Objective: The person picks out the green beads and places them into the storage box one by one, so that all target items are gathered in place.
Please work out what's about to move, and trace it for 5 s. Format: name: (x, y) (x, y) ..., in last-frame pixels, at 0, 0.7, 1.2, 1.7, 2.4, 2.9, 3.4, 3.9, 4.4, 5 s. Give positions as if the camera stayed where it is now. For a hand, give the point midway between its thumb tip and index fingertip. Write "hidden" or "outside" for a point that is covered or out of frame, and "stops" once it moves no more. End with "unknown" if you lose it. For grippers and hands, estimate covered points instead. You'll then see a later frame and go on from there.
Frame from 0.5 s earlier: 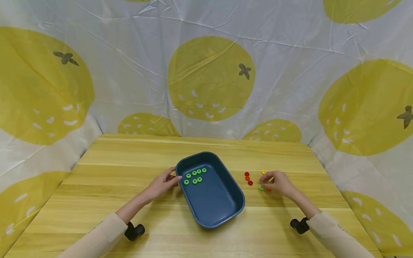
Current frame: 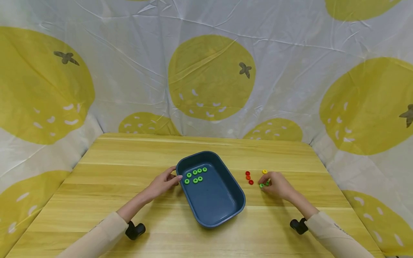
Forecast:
green ring bead: (261, 186) (253, 171) (232, 160) (209, 157) (202, 172) (204, 176) stops
right hand: (256, 187) (249, 171) (228, 161) (205, 159) (196, 173) (197, 175) (194, 168) (201, 162) (221, 161) (249, 168)

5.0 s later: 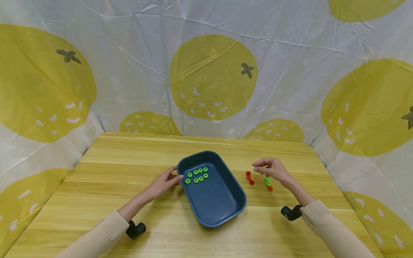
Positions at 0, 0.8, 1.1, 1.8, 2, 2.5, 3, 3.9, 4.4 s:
green ring bead: (267, 179) (266, 179) (266, 179) (260, 171) (256, 168) (238, 163) (218, 160) (199, 182) (199, 182)
right hand: (250, 168) (263, 179) (261, 180) (256, 171) (252, 169) (233, 163) (213, 160) (193, 184) (192, 182)

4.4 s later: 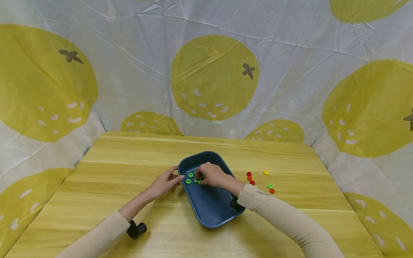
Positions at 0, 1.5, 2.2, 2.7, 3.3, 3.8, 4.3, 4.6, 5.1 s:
green ring bead: (270, 186) (270, 186) (270, 186) (270, 186) (270, 186) (270, 186) (263, 177) (253, 170) (233, 160)
right hand: (193, 183) (215, 163) (240, 168) (255, 173) (263, 183) (264, 187) (258, 177) (249, 170) (228, 160)

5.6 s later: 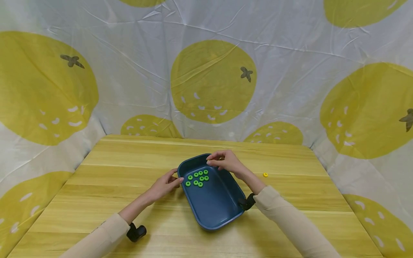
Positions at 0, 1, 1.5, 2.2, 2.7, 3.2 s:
green ring bead: (208, 161) (192, 187) stops
right hand: (203, 162) (186, 187) (186, 188) (186, 184) (192, 174) (209, 163)

